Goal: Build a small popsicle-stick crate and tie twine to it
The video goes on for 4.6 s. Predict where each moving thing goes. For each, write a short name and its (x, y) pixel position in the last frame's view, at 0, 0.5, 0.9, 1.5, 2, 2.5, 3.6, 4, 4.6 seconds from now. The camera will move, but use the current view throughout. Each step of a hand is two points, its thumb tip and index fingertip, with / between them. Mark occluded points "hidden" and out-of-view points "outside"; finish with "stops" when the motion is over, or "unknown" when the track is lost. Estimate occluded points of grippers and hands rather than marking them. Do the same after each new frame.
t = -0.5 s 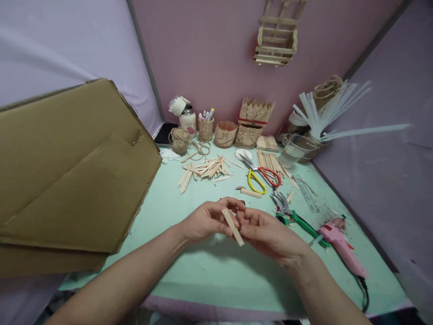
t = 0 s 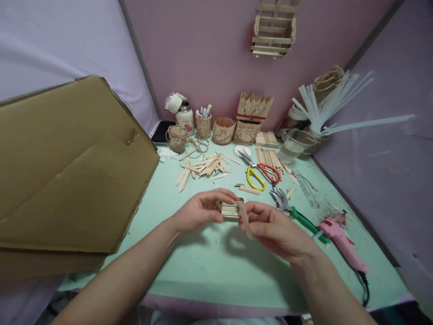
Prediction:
short cut popsicle stick: (244, 219) (243, 189) (239, 201) (236, 209) (236, 210) stops
left hand: (226, 220)/(232, 205) (229, 211)/(224, 199) (231, 218)/(231, 203) (231, 221)/(235, 200) (230, 221)/(236, 201) (229, 222)/(235, 202) (231, 226)/(235, 205) stops
right hand: (247, 227)/(241, 217) (247, 191)/(244, 191) (247, 202)/(244, 203) (245, 208)/(242, 212) (246, 210)/(242, 213) (245, 210)/(241, 213) (247, 213)/(242, 213) stops

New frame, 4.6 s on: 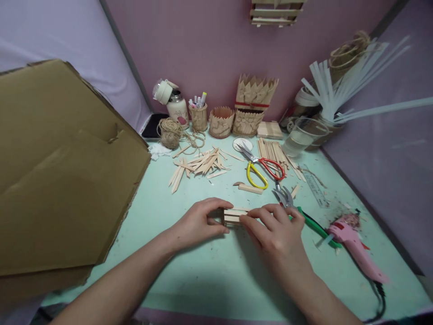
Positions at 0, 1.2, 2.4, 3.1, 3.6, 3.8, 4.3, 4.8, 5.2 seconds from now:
left hand: (227, 230)/(233, 209) (228, 223)/(235, 212) (229, 226)/(236, 214) (233, 233)/(237, 213) (233, 217)/(236, 212) (235, 220)/(236, 212) (234, 221)/(236, 212) (235, 221)/(236, 213) (235, 225)/(234, 208)
right hand: (248, 218)/(241, 219) (263, 222)/(258, 224) (261, 223)/(259, 229) (261, 221)/(257, 209) (257, 217)/(252, 210) (258, 216)/(252, 209) (255, 217)/(252, 210) (255, 216)/(251, 210) (257, 215)/(254, 207)

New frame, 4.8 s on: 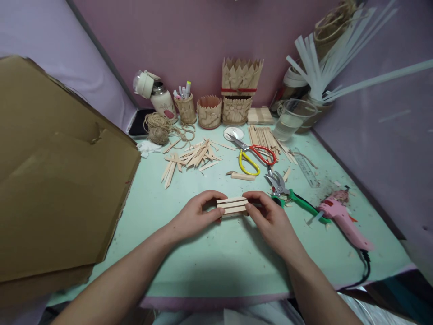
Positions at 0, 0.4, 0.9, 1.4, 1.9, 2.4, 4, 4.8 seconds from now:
pink hot glue gun: (344, 221) (344, 221) (344, 221) (344, 221) (344, 221) (344, 221) (364, 220) (272, 219)
small popsicle-stick crate: (232, 208) (232, 205) (228, 208) (227, 203) (225, 203) (225, 203) (225, 203) (223, 210)
short cut popsicle stick: (243, 177) (243, 177) (243, 177) (242, 177) (257, 177) (211, 197) (207, 199) (210, 212)
left hand: (226, 209)/(228, 202) (227, 212)/(226, 197) (223, 214)/(223, 196) (223, 211)/(221, 190) (209, 193)/(208, 186) (217, 202)/(215, 200) (209, 198)/(210, 194) (214, 213)/(216, 206)
right hand: (246, 203)/(243, 197) (248, 201)/(245, 194) (255, 176)/(253, 180) (253, 178)/(252, 182) (264, 185)/(258, 184) (223, 211)/(216, 207) (344, 231)/(316, 220) (268, 240)/(255, 230)

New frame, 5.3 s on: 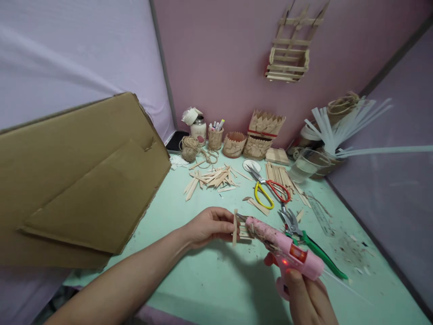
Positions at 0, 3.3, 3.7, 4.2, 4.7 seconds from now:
pink hot glue gun: (286, 252) hidden (363, 274) stops
small popsicle-stick crate: (244, 229) (246, 225) (246, 225) (246, 225) (244, 220)
short cut popsicle stick: (235, 227) (234, 224) (236, 249) (262, 215) (243, 214)
left hand: (239, 228)/(237, 225) (235, 227)/(234, 222) (236, 256)/(239, 244) (233, 217)/(231, 201) (238, 234)/(236, 216)

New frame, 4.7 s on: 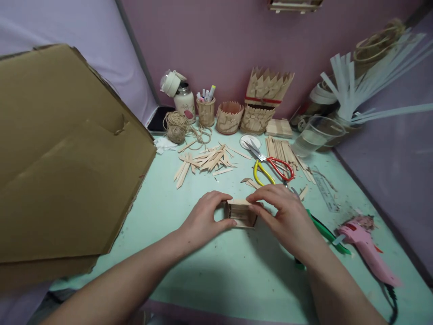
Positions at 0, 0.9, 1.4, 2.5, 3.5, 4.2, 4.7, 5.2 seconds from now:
small popsicle-stick crate: (241, 214) (237, 210) (237, 211) (250, 208) stops
short cut popsicle stick: (239, 201) (239, 213) (239, 213) (244, 211) (245, 210) (245, 210) (246, 212) (245, 215)
right hand: (252, 201)/(248, 204) (250, 211)/(243, 213) (250, 211)/(243, 213) (266, 218)/(264, 211) (269, 213)/(262, 213) (269, 213)/(261, 212) (274, 216)/(269, 209) (261, 221)/(247, 215)

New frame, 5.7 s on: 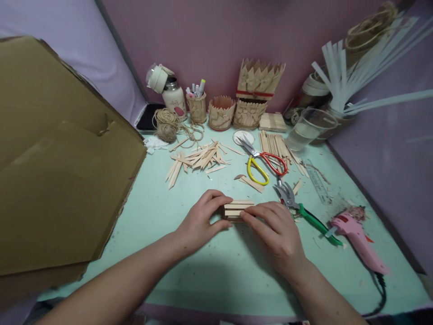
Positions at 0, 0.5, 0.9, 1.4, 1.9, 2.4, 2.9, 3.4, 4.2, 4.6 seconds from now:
short cut popsicle stick: (237, 213) (238, 209) (238, 207) (238, 207) (238, 207) (239, 206) (236, 199) hidden hidden hidden
left hand: (231, 222)/(233, 201) (229, 219)/(231, 199) (230, 220)/(230, 198) (226, 212)/(234, 198) (224, 211)/(235, 198) (228, 214)/(234, 196) (226, 208)/(226, 192) (227, 207)/(228, 198) (231, 231)/(232, 198) (232, 231)/(232, 200)
right hand: (252, 220)/(239, 215) (264, 211)/(261, 202) (258, 209)/(254, 206) (256, 210)/(253, 208) (256, 210)/(253, 209) (255, 211)/(255, 202) (240, 240)/(250, 191) (247, 229)/(248, 200) (252, 226)/(252, 198) (252, 226)/(251, 202)

